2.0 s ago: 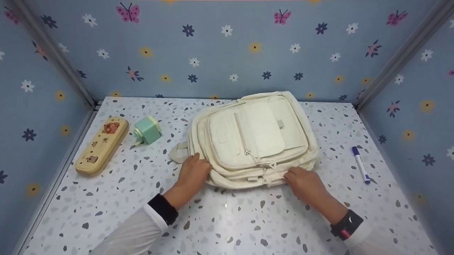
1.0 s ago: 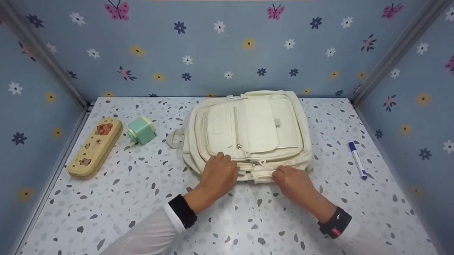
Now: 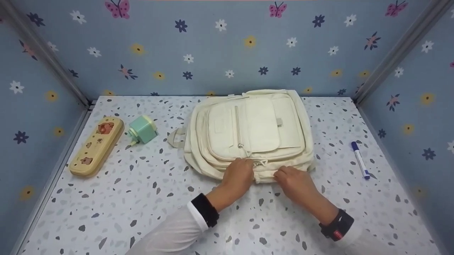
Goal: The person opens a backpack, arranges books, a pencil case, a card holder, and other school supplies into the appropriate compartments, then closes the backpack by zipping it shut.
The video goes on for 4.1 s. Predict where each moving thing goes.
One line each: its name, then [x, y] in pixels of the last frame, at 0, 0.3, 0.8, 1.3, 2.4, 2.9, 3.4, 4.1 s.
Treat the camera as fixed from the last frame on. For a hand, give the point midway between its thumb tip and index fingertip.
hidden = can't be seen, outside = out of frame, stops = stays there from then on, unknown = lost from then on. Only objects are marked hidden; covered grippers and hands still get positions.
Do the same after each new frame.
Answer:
left hand: [243, 168] [234, 168] [206, 161] [181, 149] [211, 184] [231, 191] [246, 195] [254, 193]
right hand: [270, 173] [271, 174] [272, 173] [273, 174] [294, 157] [295, 148] [297, 140] [285, 156]

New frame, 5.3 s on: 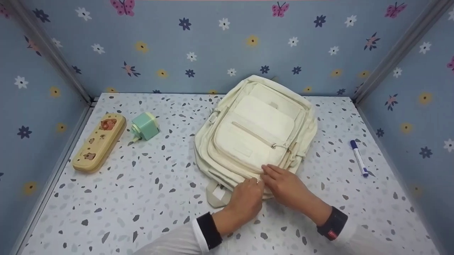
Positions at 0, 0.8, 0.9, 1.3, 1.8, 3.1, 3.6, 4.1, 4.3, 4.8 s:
left hand: [253, 187] [207, 168] [203, 164] [198, 158] [205, 178] [225, 170] [205, 150] [206, 126] [208, 120] [208, 136]
right hand: [259, 176] [265, 176] [266, 176] [271, 178] [279, 172] [257, 172] [265, 170] [270, 170] [270, 170] [271, 154]

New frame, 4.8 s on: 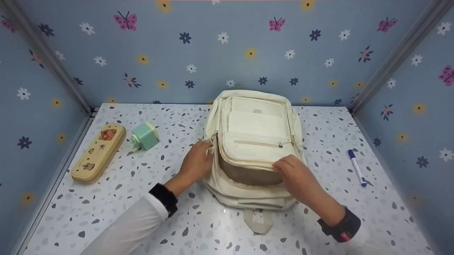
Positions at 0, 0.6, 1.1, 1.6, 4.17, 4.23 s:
yellow pencil case with bear pictures: [99, 152] [99, 152] [100, 151] [100, 142] hidden hidden
left hand: [207, 146] [130, 148] [101, 149] [95, 144] unknown
right hand: [270, 164] [273, 148] [273, 140] [273, 136] [267, 146] [266, 147]

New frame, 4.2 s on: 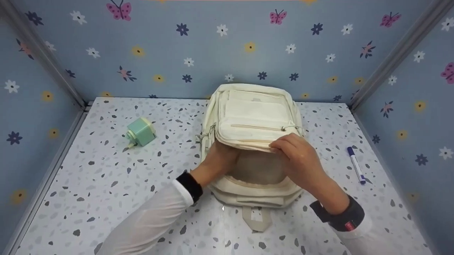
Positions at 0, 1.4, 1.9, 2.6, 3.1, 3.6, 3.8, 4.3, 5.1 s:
mint green pencil sharpener: [141, 132] [152, 132] [197, 154] [251, 157] hidden hidden hidden hidden hidden
left hand: [234, 136] [154, 124] [198, 150] [246, 158] [241, 150] [227, 144] [221, 153] [206, 132] [207, 134]
right hand: [266, 144] [266, 146] [267, 140] [266, 143] [265, 154] [265, 168] [263, 172] [263, 177] [260, 184]

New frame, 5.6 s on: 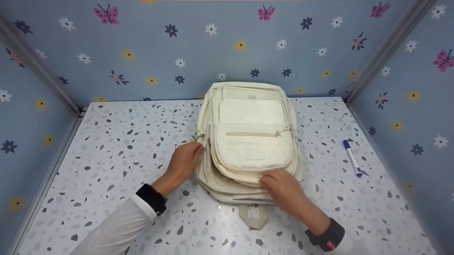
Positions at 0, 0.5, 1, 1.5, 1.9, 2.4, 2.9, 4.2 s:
left hand: [199, 145] [201, 170] [221, 198] [245, 205] [251, 197] [242, 195] [231, 183] [227, 183]
right hand: [256, 180] [253, 180] [251, 183] [250, 184] [249, 191] [249, 195] [251, 196] [300, 169]

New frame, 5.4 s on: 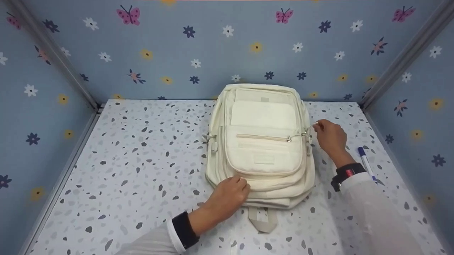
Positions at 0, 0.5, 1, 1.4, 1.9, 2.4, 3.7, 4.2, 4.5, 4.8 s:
left hand: [239, 184] [238, 184] [244, 179] [241, 168] [240, 168] [240, 167] [240, 167] [241, 168] [257, 181] [261, 186]
right hand: [310, 122] [310, 125] [300, 132] [299, 136] [302, 147] [302, 157] [282, 186] [258, 188] [254, 186] [256, 193]

